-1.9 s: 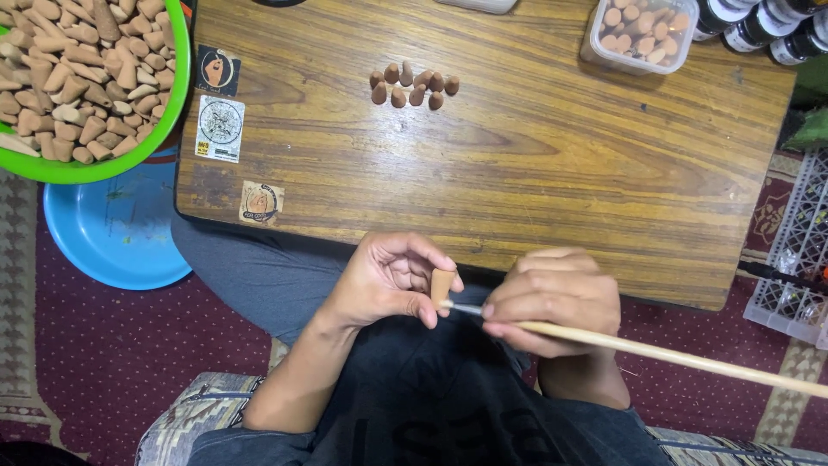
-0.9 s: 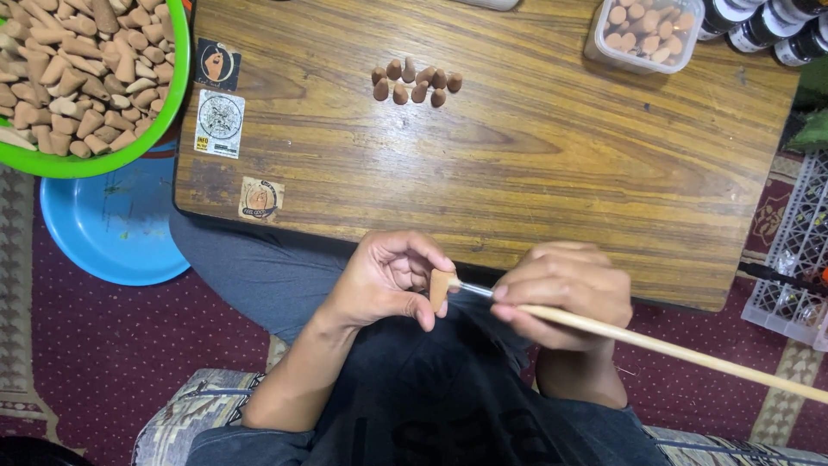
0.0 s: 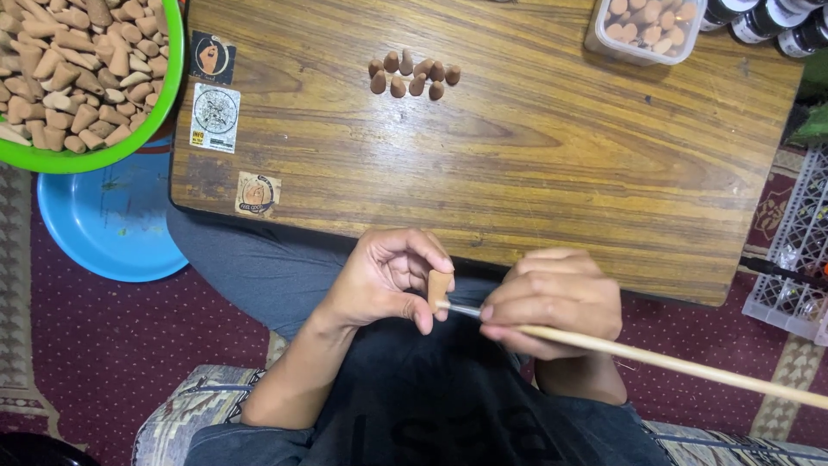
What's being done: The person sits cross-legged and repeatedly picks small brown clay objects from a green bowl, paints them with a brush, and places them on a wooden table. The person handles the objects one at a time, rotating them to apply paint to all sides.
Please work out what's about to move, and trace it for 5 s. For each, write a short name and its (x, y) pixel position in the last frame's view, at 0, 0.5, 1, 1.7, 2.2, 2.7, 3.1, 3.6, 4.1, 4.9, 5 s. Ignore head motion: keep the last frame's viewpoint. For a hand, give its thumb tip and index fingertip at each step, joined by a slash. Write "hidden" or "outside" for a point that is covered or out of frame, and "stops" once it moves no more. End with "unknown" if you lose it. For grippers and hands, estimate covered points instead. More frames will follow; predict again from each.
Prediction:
long wooden paintbrush: (639, 355) (645, 352) (645, 332) (655, 303) (652, 310) (656, 324) (656, 322) (655, 333) (656, 324) (706, 239) (704, 234)
small brown clay cone: (439, 289) (436, 291) (434, 289) (438, 250) (443, 270) (447, 274) (448, 272) (448, 267) (449, 264) hidden hidden
left hand: (436, 331)/(447, 269) (435, 332)/(443, 272) (433, 333)/(436, 270) (450, 259)/(433, 231) (453, 266)/(445, 258) (449, 265)/(447, 261) (446, 264)/(447, 264) (444, 265)/(443, 254) (447, 262)/(444, 249) (484, 78)/(476, 81) (489, 71)/(477, 79)
right hand: (473, 318)/(484, 329) (483, 311)/(489, 320) (488, 303)/(491, 308) (511, 279)/(518, 276) (511, 265)/(515, 263) (513, 292)/(513, 287) (512, 285)/(515, 283) (497, 295)/(501, 295) (498, 286)/(499, 285) (561, 201)/(569, 202) (558, 199)/(566, 200)

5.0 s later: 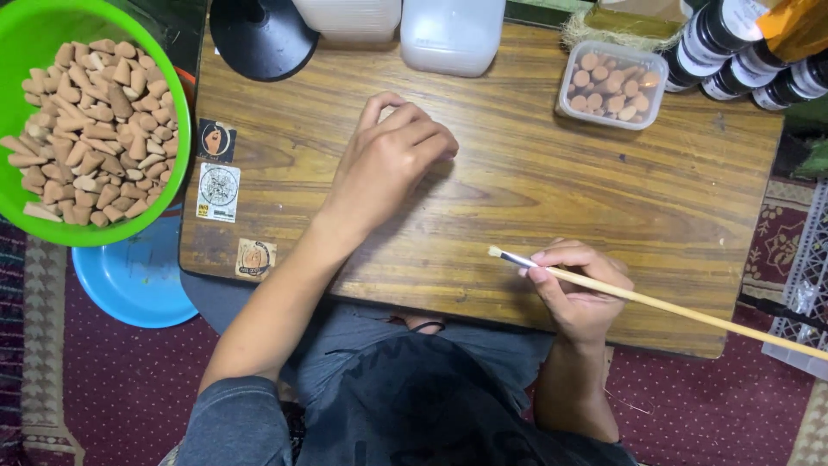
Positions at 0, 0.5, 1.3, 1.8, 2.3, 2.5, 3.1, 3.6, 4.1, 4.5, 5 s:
long wooden paintbrush: (665, 306) (659, 291) (609, 270) (428, 214) (343, 210) (361, 213) (497, 281) (635, 374) (623, 419) outside outside
small brown clay cone: hidden hidden hidden hidden hidden hidden (293, 265) (423, 297) (430, 315) (426, 330) (422, 335)
left hand: (455, 152)/(445, 158) (439, 150)/(448, 147) (340, 232)/(352, 250) (153, 208)/(142, 200) (156, 157)/(120, 139) (138, 155)/(120, 154) (299, 273)/(292, 253) (425, 302)/(432, 274) (428, 323)/(433, 290) (422, 342)/(430, 305) (416, 350)/(424, 308)
right hand: (526, 267)/(536, 266) (523, 253)/(528, 251) (487, 244)/(495, 238) (338, 226)/(343, 216) (273, 237)/(279, 231) (290, 237)/(295, 231) (410, 277)/(419, 267) (469, 334)/(474, 326) (466, 365)/(466, 370) (458, 401)/(458, 408) (445, 405)/(445, 410)

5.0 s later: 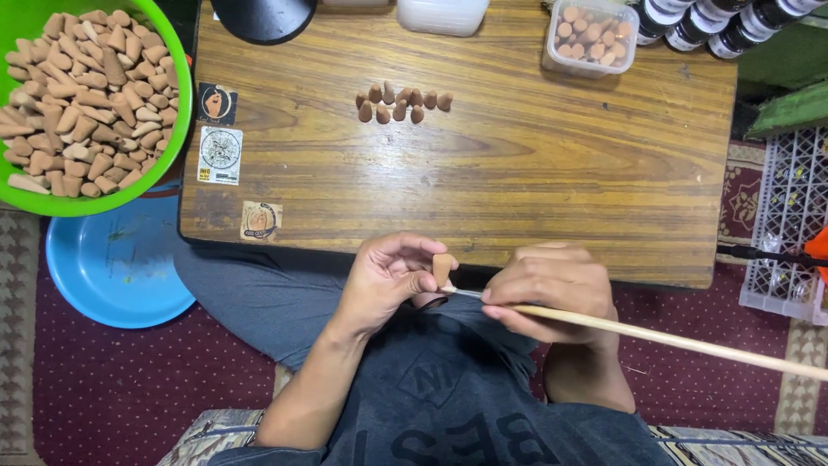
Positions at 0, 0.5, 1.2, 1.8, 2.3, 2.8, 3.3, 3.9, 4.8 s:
long wooden paintbrush: (638, 331) (640, 312) (634, 311) (639, 299) (647, 306) (643, 314) (632, 318) (639, 307) (636, 317)
left hand: (438, 282)/(440, 245) (439, 281)/(441, 247) (437, 283)/(438, 245) (436, 283)/(437, 246) (434, 274)/(438, 245) (436, 284)/(440, 251) (437, 285)/(443, 253) (435, 297)/(443, 260) (434, 303)/(440, 264)
right hand: (481, 306)/(481, 311) (487, 286)/(481, 287) (491, 290)/(491, 296) (499, 263)/(498, 263) (503, 273)/(503, 275) (496, 294)/(497, 299) (487, 300)/(486, 306) (501, 281)/(501, 281) (499, 305)/(498, 309)

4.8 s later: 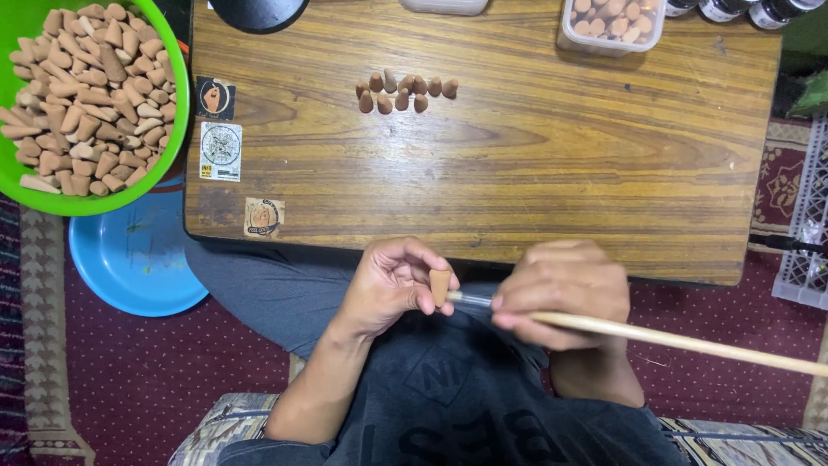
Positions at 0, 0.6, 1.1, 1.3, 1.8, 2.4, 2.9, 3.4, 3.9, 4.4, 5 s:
long wooden paintbrush: (646, 334) (639, 329) (646, 314) (639, 320) (641, 298) (637, 311) (632, 312) (664, 256) (684, 219) (677, 209) (651, 208)
small brown clay cone: (439, 286) (444, 282) (444, 280) (446, 272) (440, 273) (437, 277) (437, 277) (430, 203) hidden hidden (436, 100)
left hand: (434, 306)/(441, 265) (442, 302)/(449, 261) (446, 302)/(448, 262) (445, 297)/(447, 252) (435, 275)/(442, 255) (430, 271)/(440, 259) (428, 269)/(450, 265) (422, 206)/(420, 194) (455, 97)/(447, 93) (450, 93)/(443, 88) (398, 142)/(390, 169)
right hand: (498, 315)/(497, 319) (489, 312)/(485, 317) (496, 280)/(499, 282) (487, 300)/(490, 307) (489, 279)/(491, 286) (488, 296)/(492, 303) (478, 294)/(481, 299) (518, 234)/(522, 236) (539, 202)/(548, 199) (539, 196)/(545, 192) (510, 195)/(516, 194)

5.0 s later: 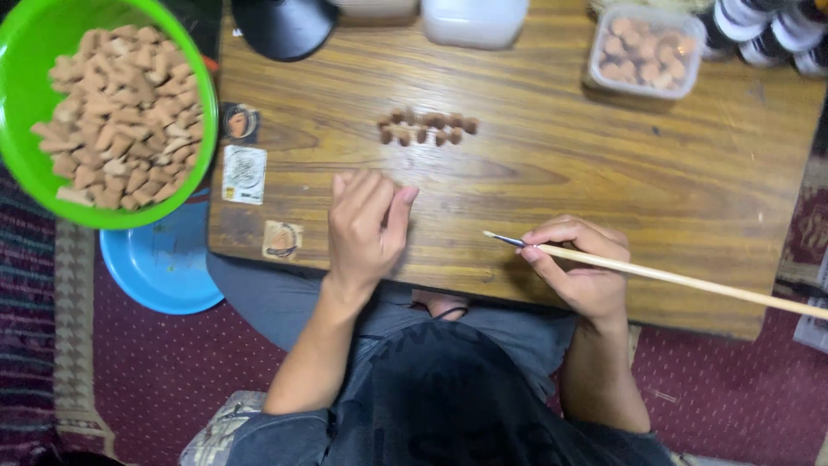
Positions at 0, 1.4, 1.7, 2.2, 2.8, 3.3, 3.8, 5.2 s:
long wooden paintbrush: (665, 276) (382, 200) (430, 217) (607, 307) (649, 372) (644, 395) (635, 401) (643, 386)
small brown clay cone: hidden hidden (147, 169) (401, 235) (444, 286) (441, 291) (438, 301) (437, 304)
left hand: (413, 188)/(403, 211) (170, 137)/(136, 117) (158, 178)/(135, 153) (396, 252)/(403, 214) (436, 302)/(444, 263) (436, 310)/(443, 269) (433, 321)/(439, 278) (437, 329)/(442, 283)
right hand: (522, 244)/(528, 243) (304, 201)/(305, 196) (344, 212)/(344, 206) (457, 272)/(466, 269) (500, 317)/(499, 317) (491, 340)/(489, 343) (477, 345)/(477, 355) (489, 329)/(487, 334)

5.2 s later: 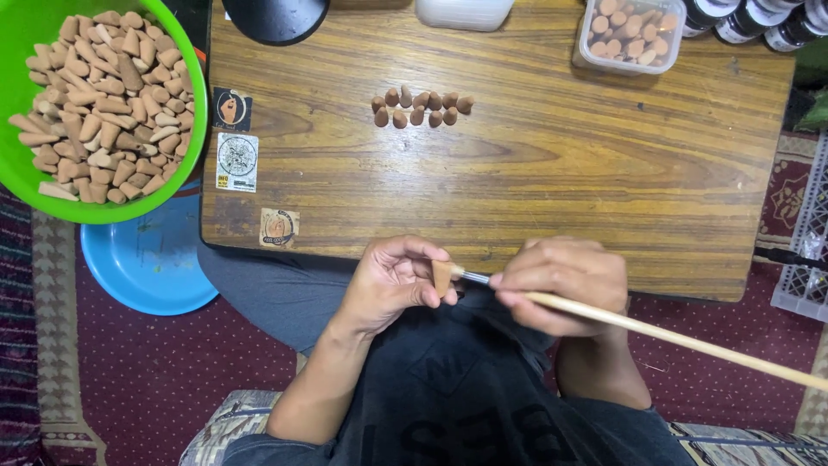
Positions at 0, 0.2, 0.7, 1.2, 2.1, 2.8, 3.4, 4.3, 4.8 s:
long wooden paintbrush: (647, 329) (646, 336) (645, 344) (641, 339) (639, 337) (643, 338) (638, 344) (640, 346) (647, 336)
left hand: (442, 300)/(445, 256) (441, 302)/(443, 258) (439, 304)/(445, 260) (438, 307)/(443, 260) (432, 313)/(442, 264) (433, 309)/(444, 259) (436, 314)/(443, 264) (437, 317)/(439, 266) (445, 321)/(447, 270)
right hand: (497, 290)/(495, 295) (496, 306)/(499, 312) (490, 315)/(493, 327) (487, 309)/(492, 321) (483, 308)/(484, 320) (491, 306)/(492, 314) (484, 311)/(487, 322) (485, 313)/(486, 324) (495, 298)/(496, 306)

